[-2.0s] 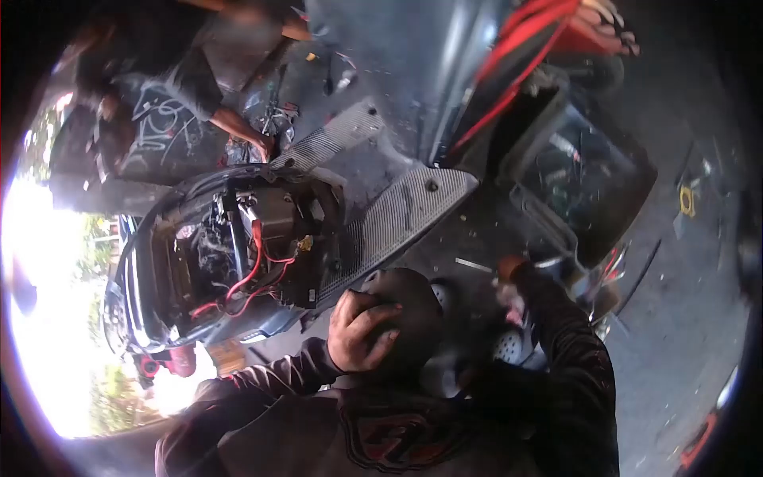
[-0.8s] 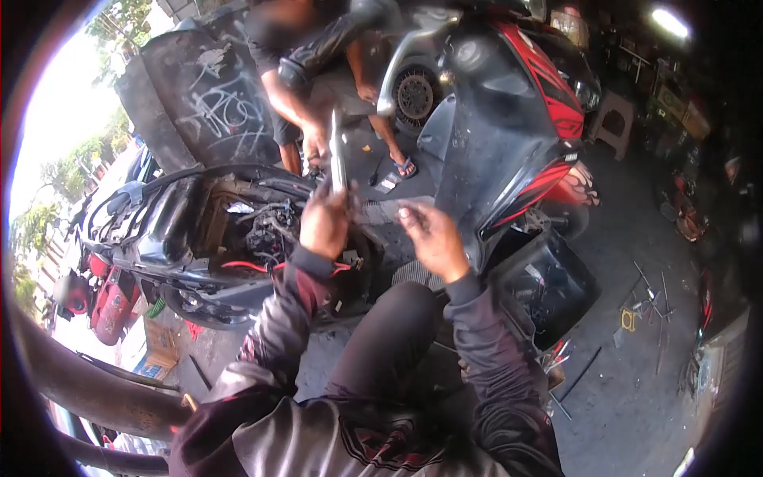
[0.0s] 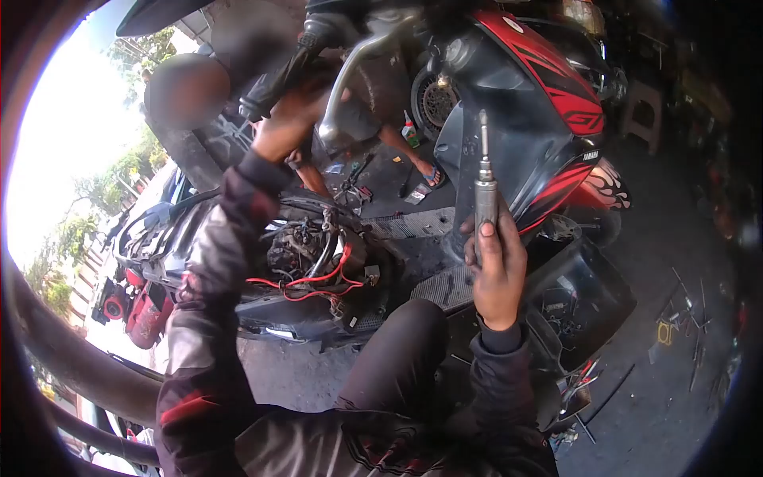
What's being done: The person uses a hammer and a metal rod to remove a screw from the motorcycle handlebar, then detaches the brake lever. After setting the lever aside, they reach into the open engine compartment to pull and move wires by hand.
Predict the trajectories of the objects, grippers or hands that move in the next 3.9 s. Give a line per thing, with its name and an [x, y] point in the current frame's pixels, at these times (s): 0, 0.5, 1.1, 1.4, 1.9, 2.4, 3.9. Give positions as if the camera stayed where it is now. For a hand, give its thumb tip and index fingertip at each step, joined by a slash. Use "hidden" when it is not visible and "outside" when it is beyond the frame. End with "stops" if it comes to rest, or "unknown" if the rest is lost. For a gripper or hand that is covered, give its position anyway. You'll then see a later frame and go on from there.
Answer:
steel impact driver rod: [486, 197] [484, 169] [422, 41] [409, 35] [397, 29] [390, 27] [392, 23]
left hand: [341, 92]/[341, 77] [362, 53]/[349, 48] [344, 53]/[346, 28] [362, 54]/[346, 24] [378, 59]/[356, 31] [369, 67]/[352, 61] [365, 54]/[314, 14]
right hand: [490, 222]/[489, 189] [492, 202]/[505, 180] [433, 61]/[451, 35] [421, 51]/[438, 28] [410, 25]/[421, 25] [405, 18]/[421, 24] outside/[428, 4]

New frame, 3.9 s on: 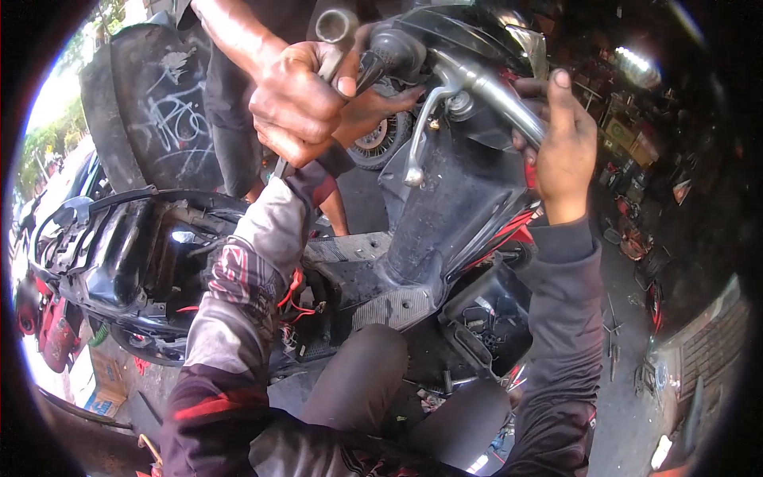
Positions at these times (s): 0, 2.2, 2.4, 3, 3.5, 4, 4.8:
steel impact driver rod: [492, 93] hidden [516, 120] [523, 255] [454, 163] [382, 90] [389, 84]
T-shaped hammer with ribbed head: hidden [418, 384] [418, 384] [419, 389] [427, 342] [420, 344] [411, 342]
left hand: [430, 96]/[396, 29] [526, 145]/[542, 139] [526, 148]/[558, 133] [534, 342]/[555, 327] [434, 138]/[402, 120] [428, 94]/[399, 72] [440, 91]/[410, 51]
right hand: [565, 75]/[520, 90] [452, 375]/[459, 367] [450, 374]/[452, 368] [439, 375]/[441, 369] [422, 329]/[427, 333] [417, 328]/[417, 336] [415, 321]/[414, 328]

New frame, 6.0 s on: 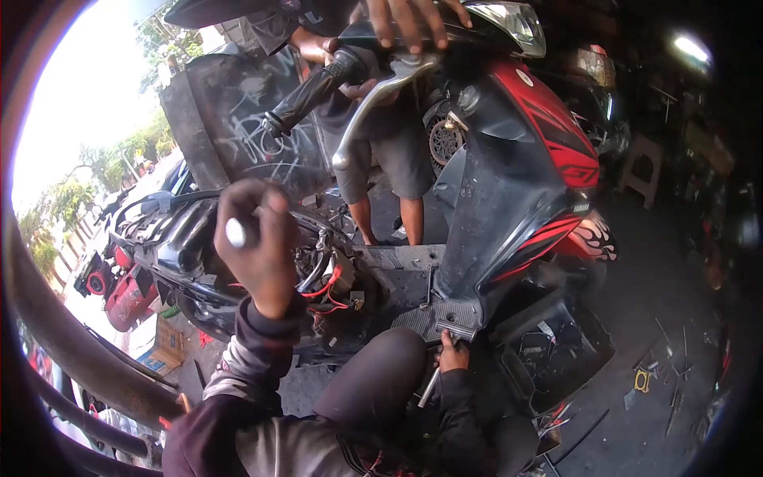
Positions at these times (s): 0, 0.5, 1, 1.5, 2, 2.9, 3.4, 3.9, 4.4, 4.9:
steel impact driver rod: [238, 231] [485, 239] [454, 155] [463, 134] [439, 111] [438, 113] [445, 103] [434, 104] [432, 104] [452, 90]
T-shaped hammer with ribbed head: [446, 352] [448, 348] [446, 347] [446, 346] [447, 348] [446, 348] [473, 305] [531, 210] [511, 185] [522, 234]
left hand: [278, 197]/[274, 195] [536, 302]/[538, 279] [504, 209]/[523, 198] [504, 174]/[537, 163] [486, 155]/[501, 134] [476, 159]/[481, 135] [482, 145]/[475, 121] [458, 140]/[470, 119] [454, 151]/[488, 134] [487, 119]/[494, 94]
right hand: [446, 329]/[443, 341] [446, 326]/[440, 336] [443, 324]/[440, 336] [440, 323]/[438, 336] [439, 326]/[443, 337] [442, 322]/[441, 335] [474, 294]/[464, 293] [505, 159]/[489, 175] [482, 146]/[489, 147] [559, 237]/[515, 200]

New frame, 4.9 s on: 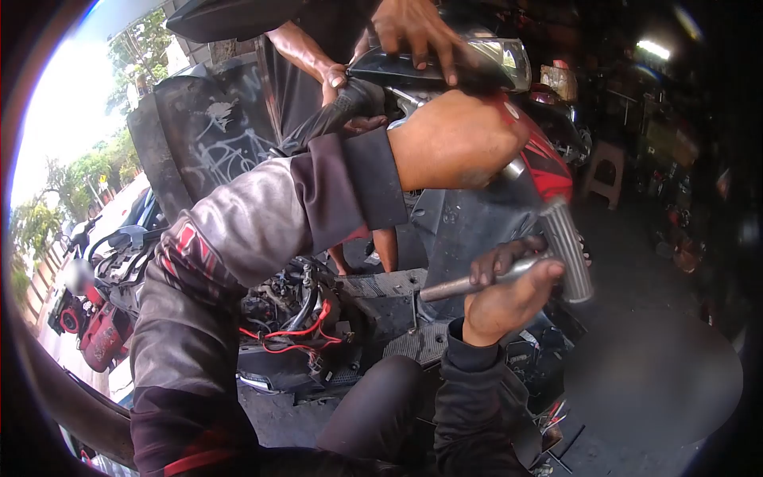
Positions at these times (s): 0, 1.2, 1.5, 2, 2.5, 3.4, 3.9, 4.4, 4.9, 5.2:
steel impact driver rod: [465, 134] [459, 147] [457, 148] [453, 146] [456, 139] [456, 144] [458, 139] [461, 139] [450, 134] [447, 136]
T-shaped hammer with ribbed head: [531, 265] [513, 242] [554, 297] [516, 210] [550, 258] [539, 211] [527, 195] [624, 328] [525, 196] [514, 196]
left hand: [497, 163]/[505, 139] [473, 176]/[477, 162] [472, 174]/[476, 161] [468, 175]/[470, 159] [466, 168]/[470, 155] [469, 167]/[474, 150] [467, 174]/[461, 153] [464, 165]/[471, 152] [470, 156]/[479, 140] [472, 169]/[479, 146]
right hand: [570, 269]/[525, 236] [536, 235]/[497, 235] [536, 299]/[531, 292] [507, 178]/[494, 193] [585, 268]/[542, 235] [540, 174]/[520, 188] [509, 175]/[508, 176] [659, 352]/[655, 317] [506, 171]/[499, 180] [491, 172]/[486, 185]

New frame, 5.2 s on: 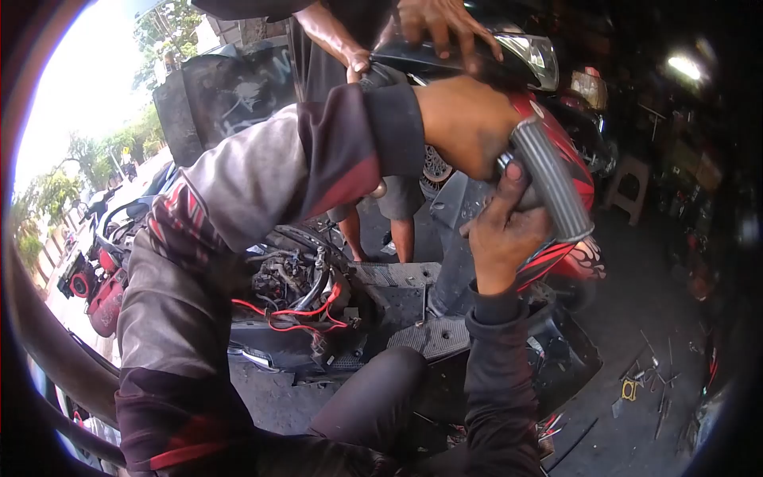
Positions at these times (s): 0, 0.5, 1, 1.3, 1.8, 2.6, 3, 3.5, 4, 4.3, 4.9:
steel impact driver rod: [467, 126] [473, 127] [469, 125] [480, 133] [477, 131] [472, 134] [477, 141] [412, 349] [383, 364] [389, 360] [378, 379]
T-shaped hammer with ribbed head: [531, 193] [538, 199] [529, 196] [556, 251] [533, 240] [535, 204] [541, 212] [509, 357] [461, 335] [450, 335] [433, 352]
left hand: [490, 163]/[500, 140] [486, 151]/[486, 137] [488, 157]/[491, 138] [482, 149]/[489, 142] [481, 148]/[491, 140] [491, 173]/[493, 152] [492, 178]/[491, 158] [442, 374]/[434, 352] [416, 352]/[397, 366] [416, 350]/[401, 368] [397, 342]/[403, 364]
right hand: [509, 166]/[504, 180] [524, 169]/[511, 171] [507, 169]/[507, 173] [590, 253]/[544, 224] [541, 290]/[526, 275] [521, 176]/[507, 191] [535, 181]/[517, 194] [505, 340]/[499, 345] [452, 320]/[451, 334] [441, 324]/[437, 339] [410, 351]/[419, 347]

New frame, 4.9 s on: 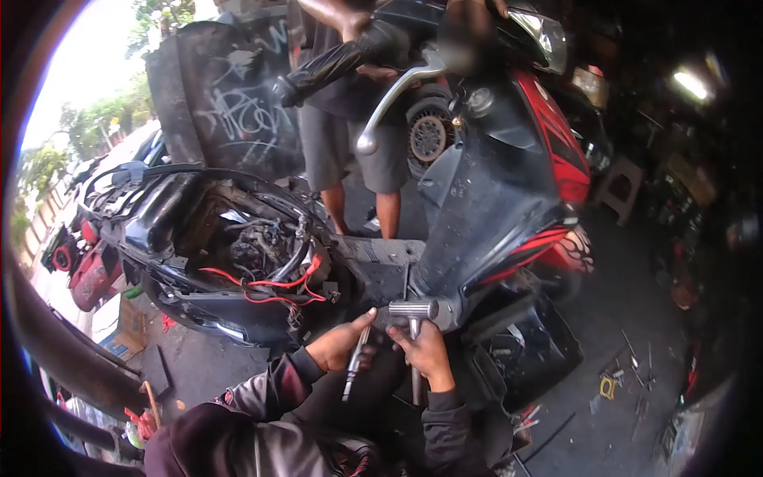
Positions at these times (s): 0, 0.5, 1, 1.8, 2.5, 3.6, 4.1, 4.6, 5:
steel impact driver rod: [356, 358] [408, 395] hidden hidden hidden hidden hidden hidden hidden
T-shaped hammer with ribbed head: [415, 332] [424, 381] hidden hidden hidden hidden hidden hidden hidden
scooter handlebar with grip and brake lever: [387, 43] [387, 43] [388, 43] [377, 45] [371, 45] [375, 47] [365, 54] [364, 49] [347, 50]
left hand: [377, 319]/[383, 343] [357, 332]/[361, 302] [418, 99]/[407, 78] [432, 103]/[418, 73] [421, 122]/[408, 83] [430, 124]/[420, 75] [406, 99]/[411, 60] [419, 108]/[411, 71] [419, 113]/[409, 74]
right hand: [391, 329]/[400, 326] [398, 383]/[414, 373] [386, 415]/[402, 421] [387, 410]/[396, 410] [389, 118]/[444, 80] [319, 84]/[315, 52] [310, 93]/[308, 64] [302, 36]/[345, 60] [303, 61]/[322, 69]

